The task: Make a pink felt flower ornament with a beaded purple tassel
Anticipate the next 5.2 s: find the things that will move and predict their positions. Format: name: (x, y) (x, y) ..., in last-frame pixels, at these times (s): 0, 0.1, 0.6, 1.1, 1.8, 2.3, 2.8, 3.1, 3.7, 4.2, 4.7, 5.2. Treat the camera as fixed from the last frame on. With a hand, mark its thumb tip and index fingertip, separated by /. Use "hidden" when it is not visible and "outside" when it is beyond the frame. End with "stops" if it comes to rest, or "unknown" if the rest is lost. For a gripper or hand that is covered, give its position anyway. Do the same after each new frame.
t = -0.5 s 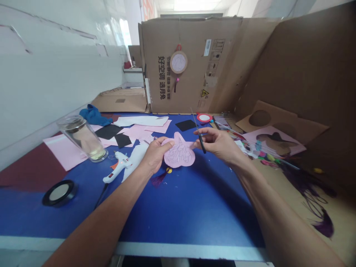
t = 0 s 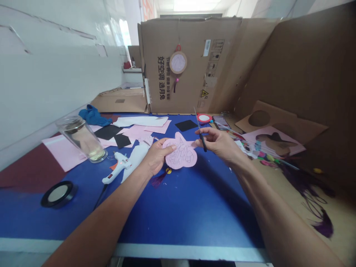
pink flower ornament with beaded tassel: (181, 153) (180, 152) (178, 153) (179, 154) (179, 155) (182, 160) (183, 162) (181, 160) (182, 135) (165, 135) (162, 135) (162, 134)
black-handled scissors: (201, 134) (204, 134) (213, 150) (211, 157) (211, 154) (210, 144) (201, 151) (194, 150) (193, 124) (179, 122) (196, 134) (193, 151)
left hand: (179, 146)/(175, 142) (179, 146)/(174, 142) (177, 144)/(174, 143) (178, 145)/(175, 145) (179, 147)/(176, 146) (184, 151)/(180, 150) (185, 151)/(183, 152) (182, 145)/(180, 149) (173, 139)/(173, 149) (167, 134)/(170, 132) (163, 133)/(157, 126) (165, 133)/(156, 124)
right hand: (193, 141)/(194, 134) (196, 140)/(197, 133) (213, 157)/(208, 155) (213, 165)/(206, 162) (210, 163)/(205, 159) (206, 154)/(202, 147) (201, 161)/(192, 153) (190, 160)/(184, 153) (185, 133)/(185, 129) (173, 126)/(173, 127) (190, 139)/(187, 136) (189, 157)/(186, 155)

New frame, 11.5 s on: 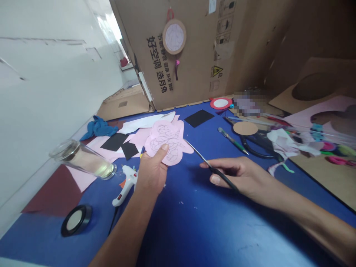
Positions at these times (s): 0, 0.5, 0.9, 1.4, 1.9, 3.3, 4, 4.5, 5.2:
pink flower ornament with beaded tassel: (167, 143) (167, 143) (167, 143) (166, 143) (165, 143) (167, 144) (188, 158) (180, 155) (192, 172)
black-handled scissors: (207, 164) (207, 164) (207, 164) (210, 161) (209, 164) (210, 167) (227, 141) (228, 155) (232, 144)
left hand: (171, 143)/(159, 128) (170, 143)/(161, 128) (171, 142)/(161, 128) (170, 142)/(160, 128) (169, 143)/(159, 127) (171, 144)/(163, 130) (191, 159)/(192, 152) (184, 154)/(185, 149) (195, 173)/(195, 169)
right hand: (206, 179)/(199, 170) (206, 180)/(198, 169) (206, 180)/(198, 170) (207, 175)/(200, 166) (205, 178)/(199, 167) (206, 180)/(198, 167) (218, 156)/(215, 142) (223, 167)/(219, 159) (239, 147)/(220, 150)

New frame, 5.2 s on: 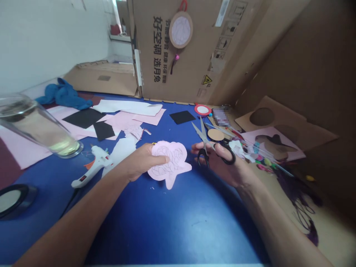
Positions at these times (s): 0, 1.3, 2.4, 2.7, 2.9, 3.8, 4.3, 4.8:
pink flower ornament with beaded tassel: (169, 162) (174, 150) (155, 132) (150, 129) stops
black-handled scissors: (206, 142) (198, 145) (195, 148) (187, 154) (185, 156) stops
left hand: (171, 162)/(171, 160) (171, 147)/(174, 141) (162, 136)/(153, 119) (158, 132)/(146, 117) (159, 132)/(146, 117) (160, 133)/(152, 123) stops
right hand: (212, 145)/(196, 146) (198, 149)/(188, 146) (189, 156)/(184, 146) (178, 163)/(178, 155) (175, 167)/(175, 157) stops

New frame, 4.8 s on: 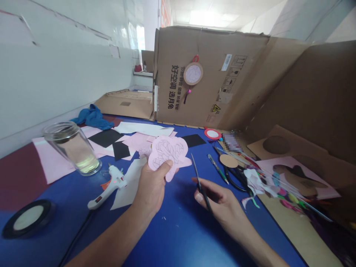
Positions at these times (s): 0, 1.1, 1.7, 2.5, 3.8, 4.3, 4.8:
right hand: (193, 193)/(189, 182) (193, 194)/(188, 183) (193, 194)/(188, 183) (193, 195)/(189, 183) (194, 199)/(189, 184) (195, 201)/(188, 187) (195, 203)/(188, 193)

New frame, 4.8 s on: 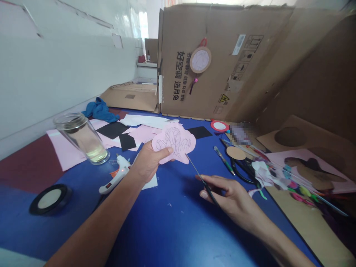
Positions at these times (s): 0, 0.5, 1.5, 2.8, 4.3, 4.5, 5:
black-handled scissors: (201, 179) (201, 179) (202, 175) (202, 179) (202, 179) (202, 180) (206, 173)
left hand: (178, 150)/(174, 139) (178, 149)/(175, 140) (174, 145)/(171, 130) (178, 146)/(170, 129) (179, 147)/(173, 132) (179, 147)/(174, 133) (177, 146)/(172, 131)
right hand: (199, 191)/(193, 182) (199, 192)/(194, 185) (199, 189)/(193, 176) (199, 190)/(192, 177) (199, 191)/(193, 178) (199, 191)/(193, 178) (201, 183)/(197, 173)

